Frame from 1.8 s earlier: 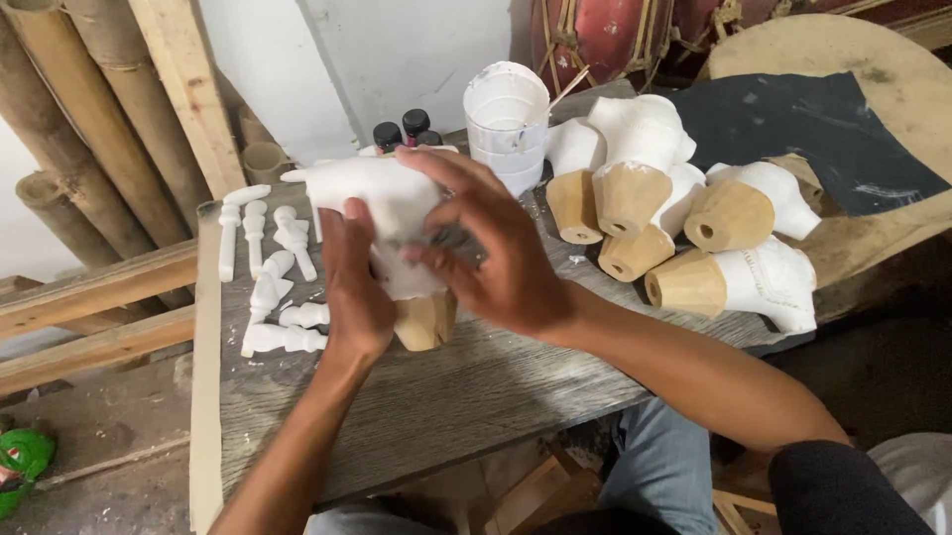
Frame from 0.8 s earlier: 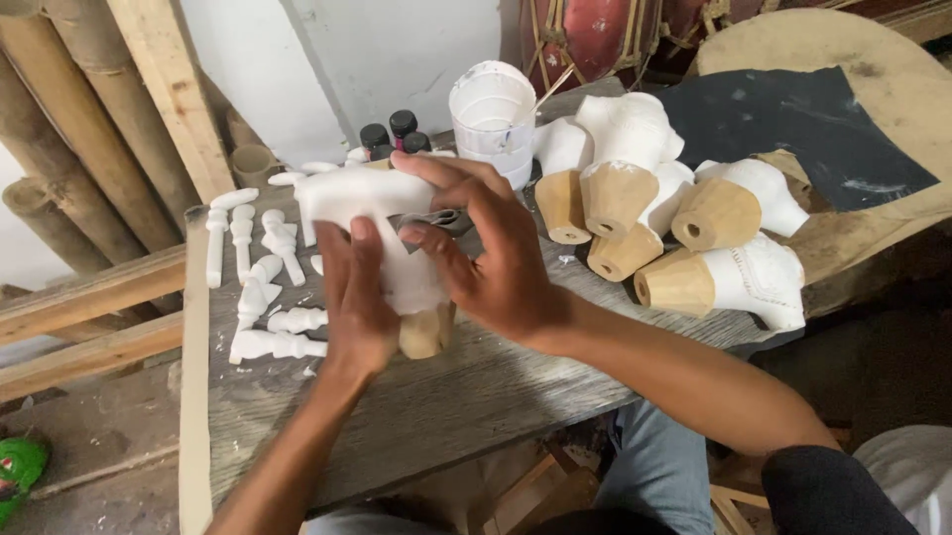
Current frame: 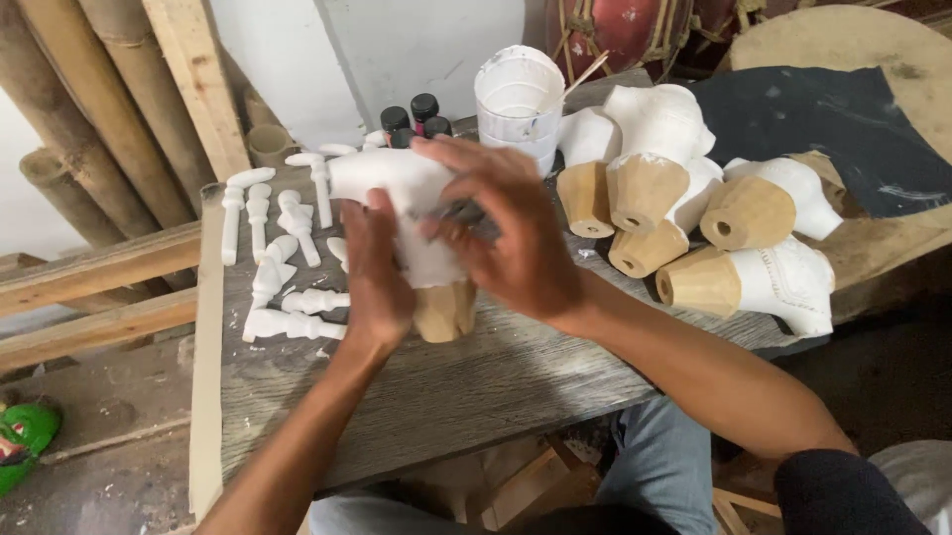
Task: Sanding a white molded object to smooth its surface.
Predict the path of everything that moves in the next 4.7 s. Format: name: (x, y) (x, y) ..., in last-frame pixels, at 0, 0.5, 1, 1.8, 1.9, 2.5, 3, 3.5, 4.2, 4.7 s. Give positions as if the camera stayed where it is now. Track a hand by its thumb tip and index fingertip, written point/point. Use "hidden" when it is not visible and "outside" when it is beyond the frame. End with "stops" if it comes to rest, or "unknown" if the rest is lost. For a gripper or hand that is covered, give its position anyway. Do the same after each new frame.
small folded gray sandpaper: (449, 218) (438, 234) (452, 221) (445, 218) (456, 193) (451, 201) (442, 229) (470, 179) (481, 180) (446, 225)
left hand: (384, 217)/(409, 228) (364, 196)/(391, 219) (367, 189)/(421, 191) (366, 189)/(415, 175) (378, 190)/(417, 184) (375, 196)/(403, 186) (363, 190)/(389, 209) (388, 191)/(400, 185) (398, 205)/(402, 184) (362, 189)/(395, 187)
right hand: (424, 223)/(428, 205) (411, 253)/(439, 232) (432, 232)/(441, 226) (421, 243)/(434, 217) (432, 206)/(453, 189) (424, 210)/(447, 194) (415, 247)/(431, 222) (448, 183)/(441, 140) (460, 180)/(451, 150) (420, 241)/(445, 222)

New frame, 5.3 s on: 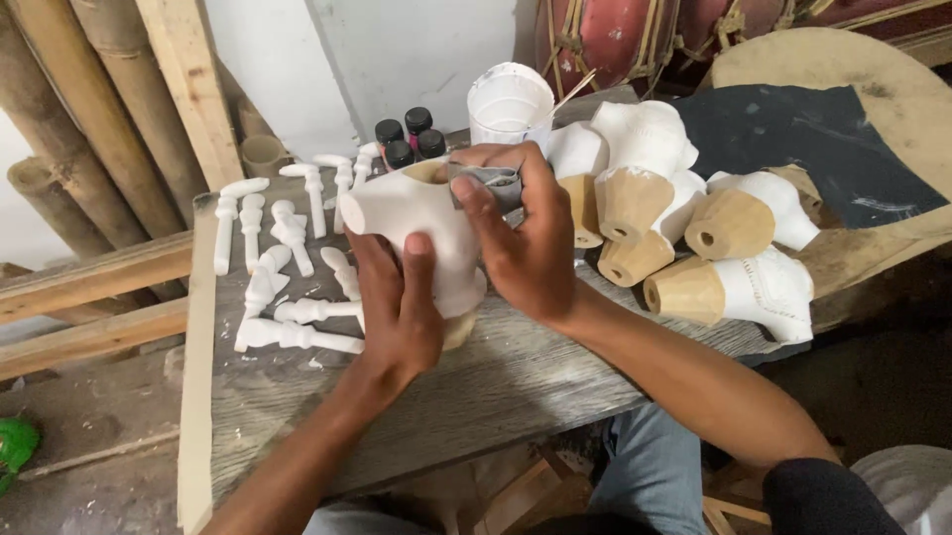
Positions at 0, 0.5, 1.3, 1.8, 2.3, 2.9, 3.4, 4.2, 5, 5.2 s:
white-painted wooden puppet torso: (428, 244) (411, 242) (409, 243) (412, 244) (428, 242) (425, 248) (417, 250) (415, 248) (437, 250) (405, 235)
small folded gray sandpaper: (485, 186) (445, 221) (447, 224) (462, 223) (479, 195) (455, 228) (447, 229) (451, 248) (491, 200) (447, 242)
left hand: (416, 234)/(391, 189) (360, 207)/(375, 186) (358, 210)/(385, 210) (366, 209)/(389, 212) (408, 229)/(390, 191) (388, 218)/(390, 183) (375, 210)/(397, 222) (374, 214)/(398, 226) (411, 198)/(419, 185) (348, 197)/(376, 197)
right hand: (464, 181)/(468, 164) (423, 228)/(418, 158) (423, 229)/(421, 158) (429, 233)/(430, 215) (455, 197)/(445, 169) (429, 232)/(440, 166) (423, 244)/(422, 193) (422, 262)/(447, 246) (460, 198)/(466, 186) (420, 254)/(428, 221)

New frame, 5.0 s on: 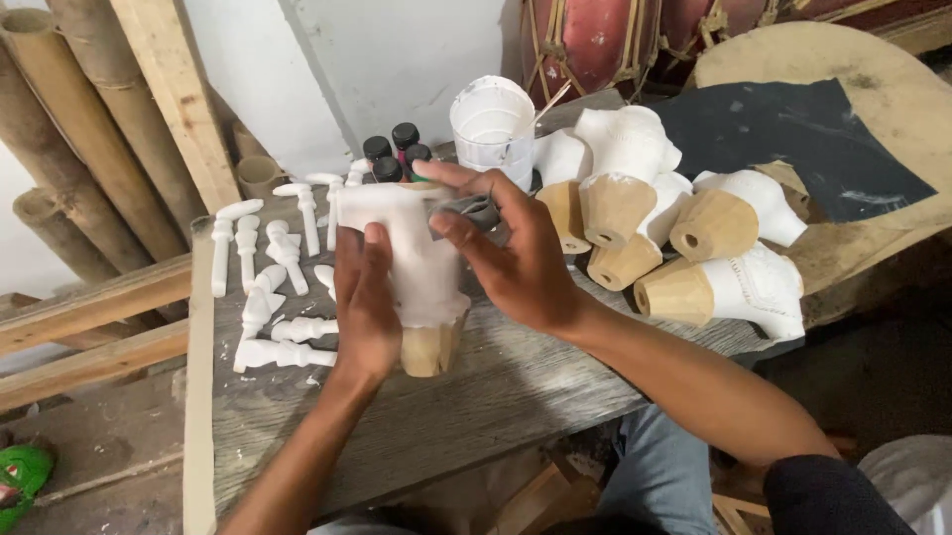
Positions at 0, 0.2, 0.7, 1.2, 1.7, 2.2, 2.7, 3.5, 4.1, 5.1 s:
white-painted wooden puppet torso: (416, 265) (386, 250) (410, 257) (389, 258) (417, 260) (389, 262) (416, 257) (414, 256) (397, 261) (404, 257)
small folded gray sandpaper: (464, 214) (423, 258) (471, 206) (427, 265) (469, 209) (426, 272) (469, 209) (472, 207) (424, 258) (451, 241)
left hand: (385, 216)/(397, 201) (327, 217)/(357, 215) (374, 245)/(366, 211) (333, 217)/(364, 205) (391, 252)/(382, 213) (335, 230)/(368, 215) (408, 249)/(379, 203) (396, 242)/(381, 201) (341, 231)/(368, 233) (362, 234)/(374, 208)
right hand: (431, 214)/(440, 201) (397, 270)/(404, 237) (442, 209)/(436, 181) (399, 276)/(428, 265) (441, 208)/(441, 184) (391, 285)/(409, 255) (442, 208)/(459, 205) (433, 212)/(448, 201) (401, 263)/(419, 241) (418, 235)/(424, 188)

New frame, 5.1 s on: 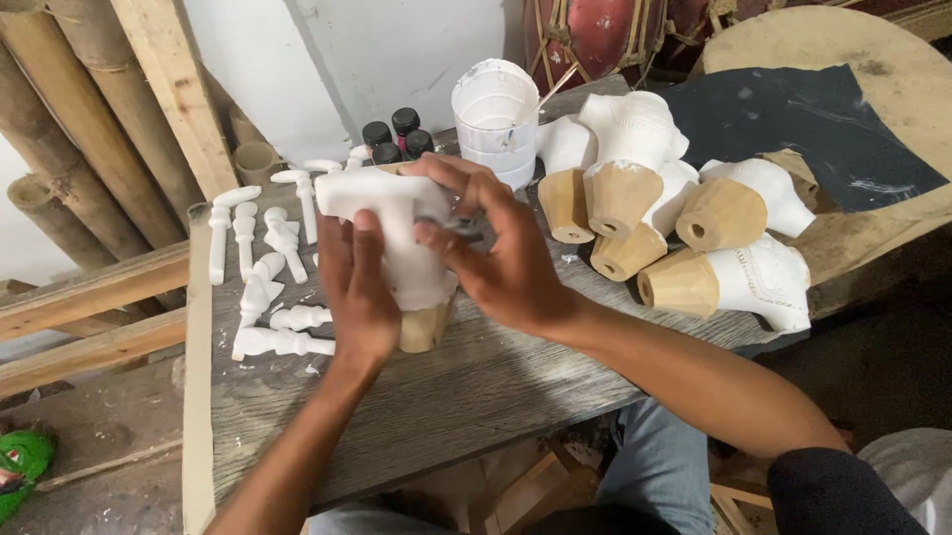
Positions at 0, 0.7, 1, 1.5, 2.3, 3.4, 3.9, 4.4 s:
white-painted wooden puppet torso: (405, 247) (410, 244) (417, 240) (426, 234) (400, 222) (409, 220) (437, 230) (400, 219)
small folded gray sandpaper: (452, 230) (469, 207) (470, 202) (479, 192) (464, 222) (469, 209) (504, 225) (454, 213)
left hand: (362, 223)/(374, 197) (393, 244)/(371, 196) (402, 233)/(389, 191) (484, 268)/(372, 176) (450, 256)/(361, 181) (466, 250)/(380, 170) (488, 277)/(409, 176) (455, 246)/(367, 173)
right hand: (418, 224)/(425, 176) (430, 214)/(440, 193) (428, 215)/(442, 207) (453, 194)/(479, 200) (427, 236)/(469, 224) (427, 223)/(459, 213) (473, 219)/(517, 231) (429, 230)/(465, 211)

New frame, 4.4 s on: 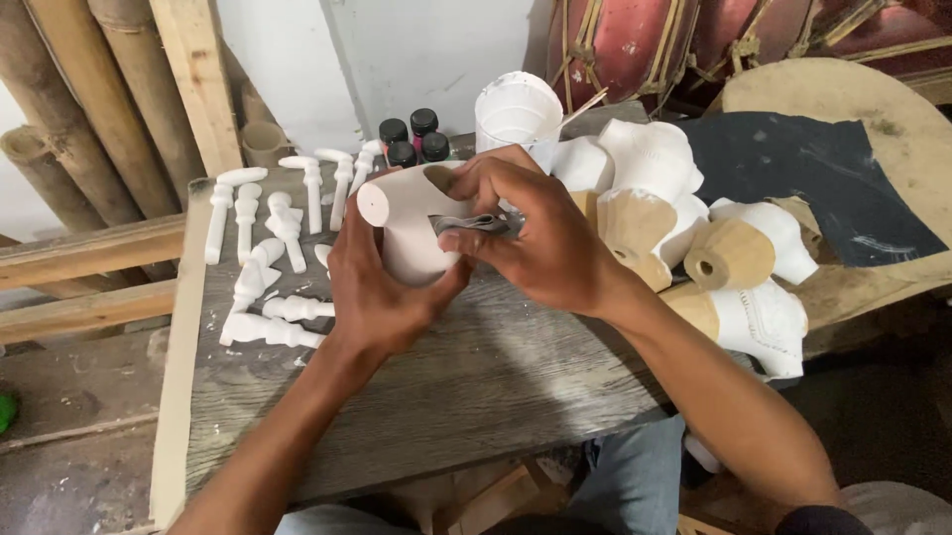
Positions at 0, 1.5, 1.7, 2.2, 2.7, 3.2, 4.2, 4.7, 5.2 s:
white-painted wooden puppet torso: (416, 223) (415, 232) (425, 233) (415, 228) (422, 231) (428, 233) (448, 244) (450, 236) (439, 238)
small folded gray sandpaper: (473, 224) (482, 233) (488, 231) (475, 258) (490, 227) (488, 221) (502, 229) (500, 230) (482, 234)
left hand: (469, 257)/(389, 173) (482, 270)/(407, 182) (477, 276)/(396, 185) (472, 266)/(385, 177) (467, 273)/(389, 177) (471, 272)/(398, 182) (483, 284)/(422, 196) (479, 282)/(420, 189) (485, 279)/(407, 196)
right hand: (445, 238)/(484, 223) (462, 232)/(494, 226) (453, 241)/(491, 234) (440, 271)/(486, 254) (451, 242)/(493, 233) (455, 220)/(485, 229) (464, 234)/(497, 237) (462, 233)/(495, 233) (446, 240)/(495, 240)

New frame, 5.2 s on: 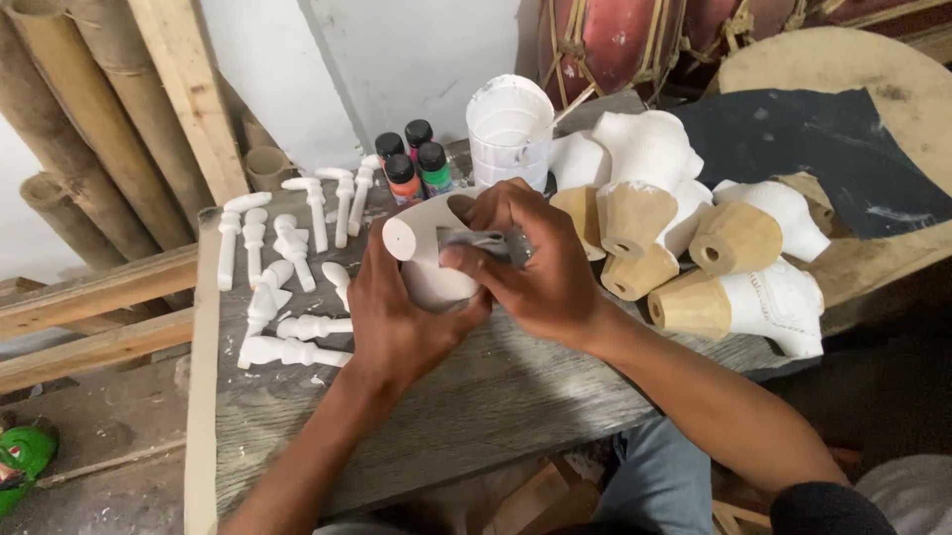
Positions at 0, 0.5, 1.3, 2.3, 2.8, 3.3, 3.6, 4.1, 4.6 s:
small folded gray sandpaper: (476, 244) (490, 228) (488, 255) (484, 249) (479, 250) (475, 259) (483, 250) (475, 257) (473, 252)
left hand: (486, 286)/(402, 211) (496, 284)/(415, 205) (469, 293)/(413, 245) (483, 296)/(407, 220) (487, 300)/(423, 218) (476, 300)/(411, 216) (485, 298)/(406, 220) (478, 300)/(404, 222) (473, 290)/(389, 216)
right hand: (441, 253)/(490, 248) (459, 246)/(500, 246) (461, 273)/(447, 186) (459, 261)/(448, 189) (447, 267)/(436, 195) (441, 280)/(428, 192) (459, 269)/(441, 188) (447, 275)/(432, 189) (443, 268)/(433, 181)

